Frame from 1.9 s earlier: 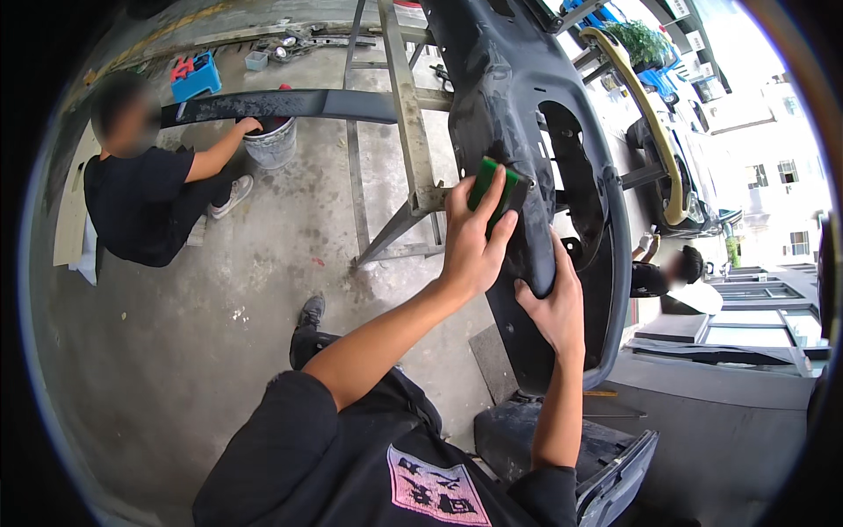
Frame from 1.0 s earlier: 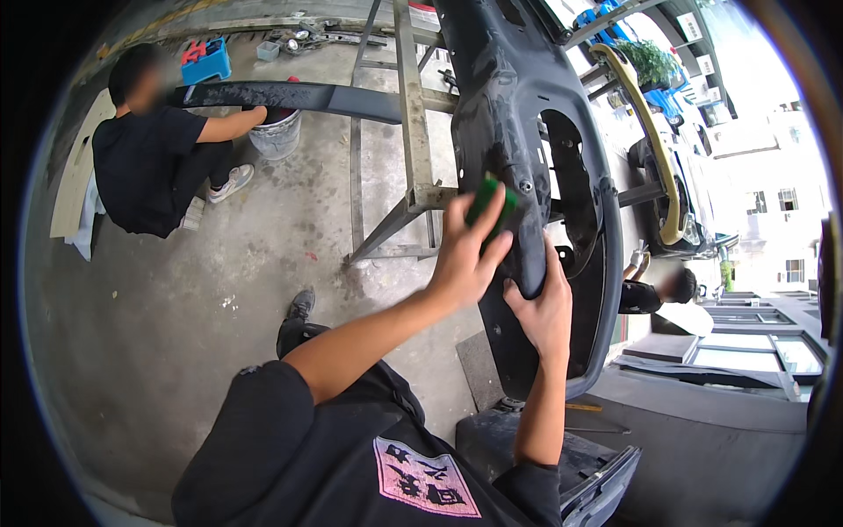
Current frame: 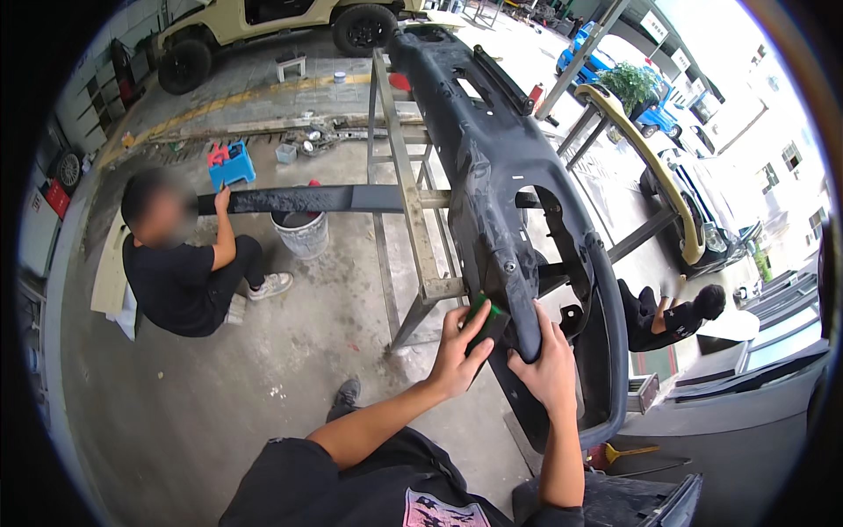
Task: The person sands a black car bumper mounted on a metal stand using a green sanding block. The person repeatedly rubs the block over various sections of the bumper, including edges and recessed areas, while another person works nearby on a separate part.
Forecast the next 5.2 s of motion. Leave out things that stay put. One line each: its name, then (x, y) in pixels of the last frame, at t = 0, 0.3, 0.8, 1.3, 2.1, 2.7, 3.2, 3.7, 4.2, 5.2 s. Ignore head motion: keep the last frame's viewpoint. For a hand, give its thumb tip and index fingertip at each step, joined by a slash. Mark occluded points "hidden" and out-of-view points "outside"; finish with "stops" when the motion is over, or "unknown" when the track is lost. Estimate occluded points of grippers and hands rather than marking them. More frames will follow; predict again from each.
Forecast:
green sanding block with black sandpaper: (485, 329) (477, 316) (464, 285) (484, 308) (488, 313) (493, 281) (490, 322) (489, 311) (491, 282) (491, 311)
left hand: (489, 334)/(483, 293) (487, 323)/(480, 283) (469, 290)/(466, 251) (484, 334)/(484, 295) (507, 333)/(497, 299) (510, 304)/(501, 266) (504, 341)/(500, 304) (506, 333)/(501, 296) (508, 308)/(499, 270) (504, 327)/(499, 292)

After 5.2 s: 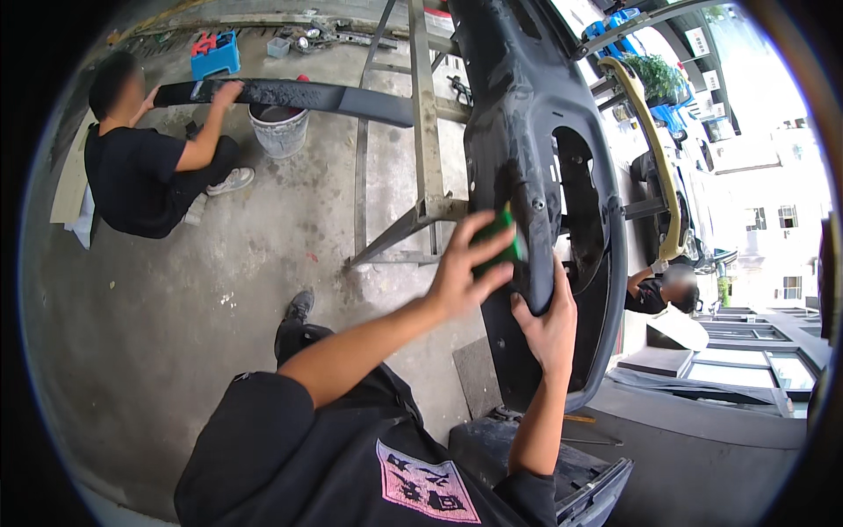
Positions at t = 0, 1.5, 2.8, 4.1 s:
green sanding block with black sandpaper: (498, 246) (507, 219) (508, 220) (473, 170)
left hand: (508, 268)/(512, 227) (526, 245)/(522, 200) (529, 243)/(516, 203) (487, 181)/(482, 144)

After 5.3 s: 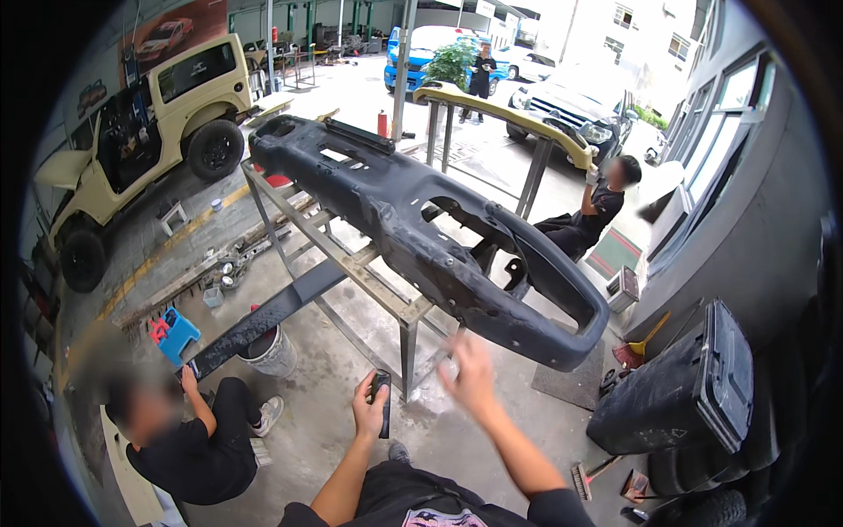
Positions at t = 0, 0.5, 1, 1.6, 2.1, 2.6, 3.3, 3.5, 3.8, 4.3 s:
green sanding block with black sandpaper: (381, 399) (421, 449) (359, 428) (285, 350) (255, 325) (268, 336) hidden hidden hidden hidden
left hand: (385, 388)/(377, 373) (415, 442)/(423, 419) (340, 417)/(350, 395) (274, 350)/(293, 347) (245, 322)/(258, 320) (251, 368)/(267, 372) (290, 417)/(304, 419) (296, 418)/(310, 420) (295, 422)/(308, 424) (289, 401)/(300, 406)
right hand: (438, 366)/(445, 341) (408, 475)/(435, 447) (355, 462)/(375, 424) (281, 378)/(294, 348) (261, 347)/(266, 319) (272, 342)/(282, 324) (280, 369)/(283, 360) (286, 373)/(289, 367) (288, 370)/(290, 364) (284, 364)/(287, 358)

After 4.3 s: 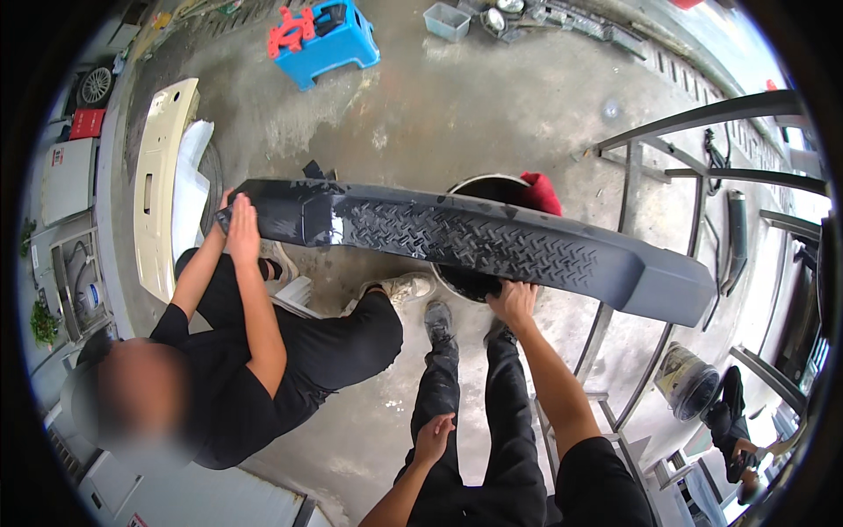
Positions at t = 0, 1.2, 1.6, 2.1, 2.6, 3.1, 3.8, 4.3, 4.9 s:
green sanding block with black sandpaper: hidden (570, 491) outside outside outside outside outside outside outside
left hand: (449, 419)/(453, 416) (578, 496)/(573, 477) outside outside outside stops
right hand: (487, 298)/(499, 283) (541, 518)/(562, 486) outside outside outside outside outside outside outside

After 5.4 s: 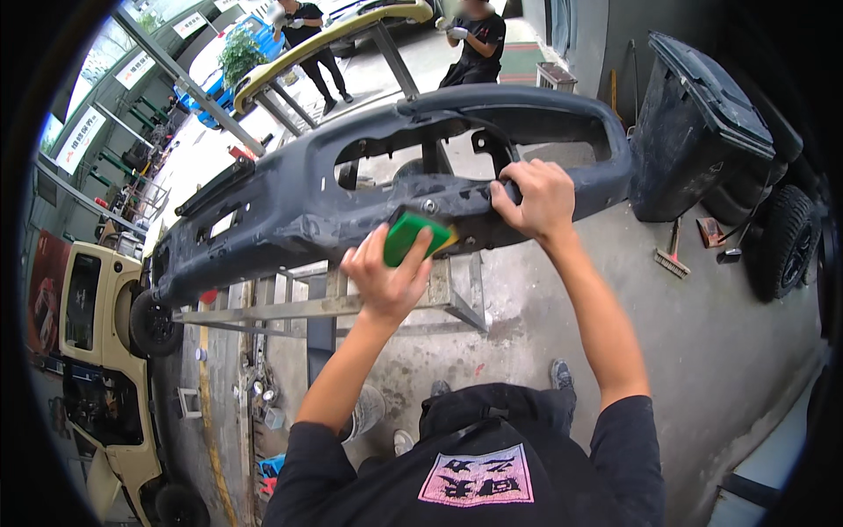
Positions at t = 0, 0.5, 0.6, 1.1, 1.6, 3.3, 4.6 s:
green sanding block with black sandpaper: (414, 238) (400, 242) (426, 231) (422, 234) (420, 241) (402, 269) (399, 242)
left hand: (421, 257)/(429, 230) (406, 257)/(423, 234) (425, 249)/(448, 227) (427, 245)/(453, 231) (435, 253)/(447, 234) (424, 285)/(407, 259) (423, 258)/(409, 234)
right hand: (495, 186)/(508, 183) (494, 185)/(513, 182) (492, 187)/(510, 184) (501, 181)/(513, 179) (512, 178)/(516, 177) (443, 223)/(451, 166) (482, 219)/(466, 172)

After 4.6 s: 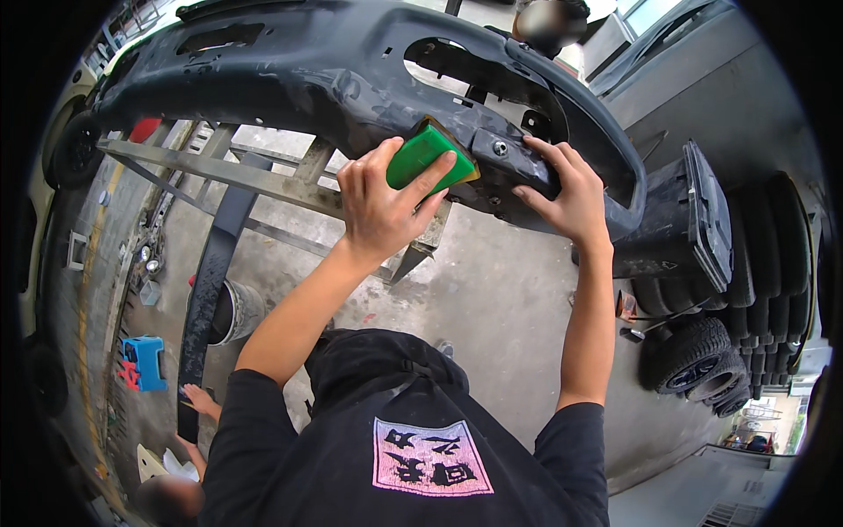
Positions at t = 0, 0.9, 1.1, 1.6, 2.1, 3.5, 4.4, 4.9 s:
green sanding block with black sandpaper: (428, 161) (479, 179) (462, 174) (447, 174) (461, 182) (505, 210) (521, 207) (506, 196)
left hand: (435, 190)/(454, 159) (484, 194)/(515, 193) (466, 194)/(497, 190) (451, 191)/(484, 187) (461, 197)/(494, 194) (530, 214)/(490, 191) (536, 206)/(494, 195) (534, 198)/(493, 182)
right hand: (516, 189)/(530, 140) (543, 161)/(543, 155) (544, 163)/(544, 160) (545, 161)/(545, 165) (544, 159)/(539, 165) (560, 219)/(560, 169) (551, 220)/(551, 171) (554, 218)/(559, 168)

